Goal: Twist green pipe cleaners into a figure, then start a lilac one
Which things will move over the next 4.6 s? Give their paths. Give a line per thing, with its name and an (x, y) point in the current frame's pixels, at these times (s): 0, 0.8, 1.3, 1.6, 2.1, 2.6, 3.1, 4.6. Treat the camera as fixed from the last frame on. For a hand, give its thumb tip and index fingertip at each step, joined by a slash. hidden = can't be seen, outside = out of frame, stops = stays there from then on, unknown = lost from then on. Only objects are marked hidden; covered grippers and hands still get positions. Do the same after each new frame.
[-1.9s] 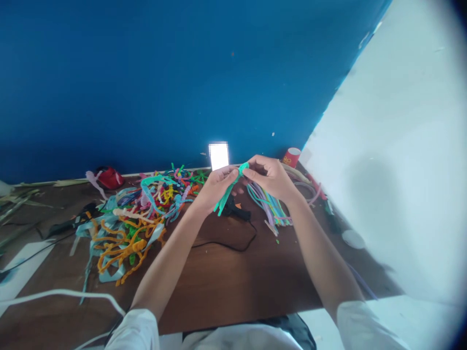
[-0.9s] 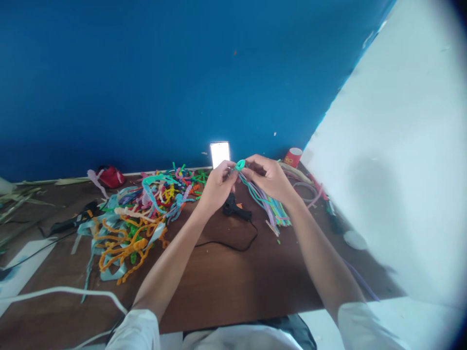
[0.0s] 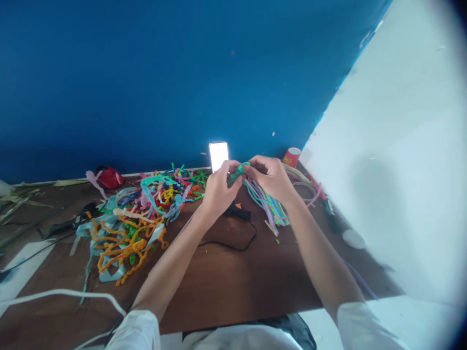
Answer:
left hand: (243, 177)/(242, 168) (241, 170)/(239, 170) (245, 172)/(243, 183) (242, 169)/(242, 182) (238, 175)/(239, 169) (246, 171)/(245, 180) (245, 175)/(243, 172) (243, 173)/(246, 177)
right hand: (243, 167)/(244, 172) (240, 174)/(241, 173) (244, 177)/(239, 172) (243, 174)/(240, 172) (243, 170)/(240, 170) (245, 172)/(247, 168) (245, 169)/(245, 172) (243, 168)/(242, 169)

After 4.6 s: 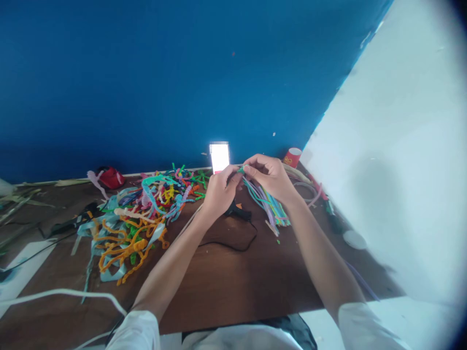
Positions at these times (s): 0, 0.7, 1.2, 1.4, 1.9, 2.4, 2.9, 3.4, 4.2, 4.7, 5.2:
green pipe cleaner figure: (238, 173) (238, 174) (235, 186) (233, 188) (234, 187) (237, 170) (223, 189) (235, 173) (229, 185) (224, 191) (238, 173)
left hand: (244, 173)/(246, 177) (244, 177)/(245, 172) (245, 172)/(243, 183) (244, 175)/(242, 184) (241, 174)/(242, 182) (234, 172)/(235, 170) (237, 177)/(236, 183) (238, 175)/(239, 171) (239, 173)/(235, 187) (237, 172)/(241, 186) (238, 179)/(236, 176)
right hand: (243, 168)/(242, 169) (247, 166)/(244, 166) (245, 178)/(238, 173) (242, 178)/(238, 176) (245, 175)/(240, 171) (239, 175)/(236, 164) (243, 178)/(227, 171) (244, 170)/(235, 164) (244, 180)/(226, 172) (244, 175)/(235, 173) (243, 174)/(242, 176)

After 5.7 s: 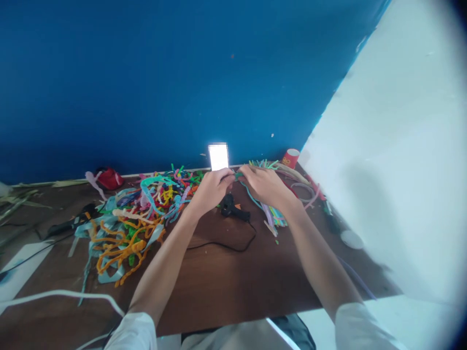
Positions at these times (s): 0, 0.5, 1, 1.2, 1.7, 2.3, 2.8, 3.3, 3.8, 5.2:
green pipe cleaner figure: (236, 176) (235, 176) (233, 174) (232, 171) (233, 175) (237, 189) (234, 177) (230, 175) stops
left hand: (233, 176)/(235, 185) (238, 179)/(241, 173) (240, 175)/(243, 169) (237, 173)/(237, 167) (238, 181)/(239, 170) (242, 188)/(237, 192) (239, 177)/(237, 172) (234, 172)/(233, 168) (237, 175)/(232, 172) (236, 173)/(230, 183)
right hand: (242, 177)/(241, 178) (239, 174)/(241, 179) (242, 171)/(241, 177) (242, 173)/(240, 165) (245, 168)/(245, 168) (245, 172)/(244, 171) (240, 177)/(240, 181) (239, 183)/(239, 185) (241, 180)/(240, 181) (240, 177)/(239, 181)

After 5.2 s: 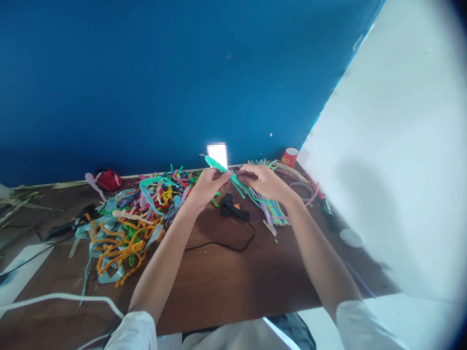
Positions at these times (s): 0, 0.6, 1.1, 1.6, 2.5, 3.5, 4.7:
left hand: (234, 172)/(229, 182) (238, 175)/(232, 177) (235, 178)/(232, 180) (231, 170)/(229, 172) (231, 167)/(228, 174) stops
right hand: (239, 177)/(237, 181) (233, 185)/(236, 184) (238, 178)/(238, 181) (235, 178)/(237, 185) (236, 180)/(227, 173) (233, 169)/(242, 182) (236, 169)/(237, 179)

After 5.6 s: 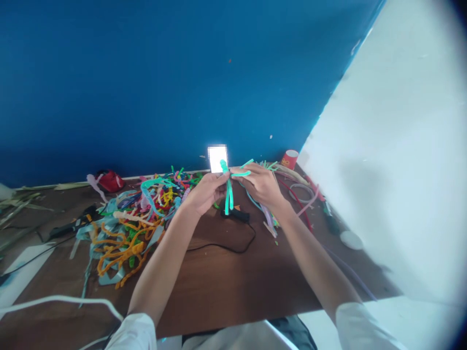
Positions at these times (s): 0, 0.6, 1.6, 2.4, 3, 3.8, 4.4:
right hand: (236, 179)/(230, 179) (237, 173)/(240, 183) (232, 172)/(243, 183) (236, 177)/(234, 180) (234, 172)/(244, 183) (234, 172)/(241, 184) (240, 170)/(240, 173)

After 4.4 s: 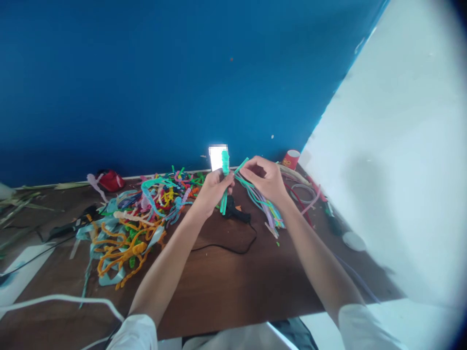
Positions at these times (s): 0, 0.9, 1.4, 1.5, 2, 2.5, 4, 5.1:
right hand: (242, 170)/(242, 173) (236, 172)/(238, 182) (241, 178)/(234, 174) (241, 178)/(233, 175) (238, 171)/(245, 183) (240, 172)/(238, 169) (244, 177)/(233, 173) (244, 175)/(234, 169)

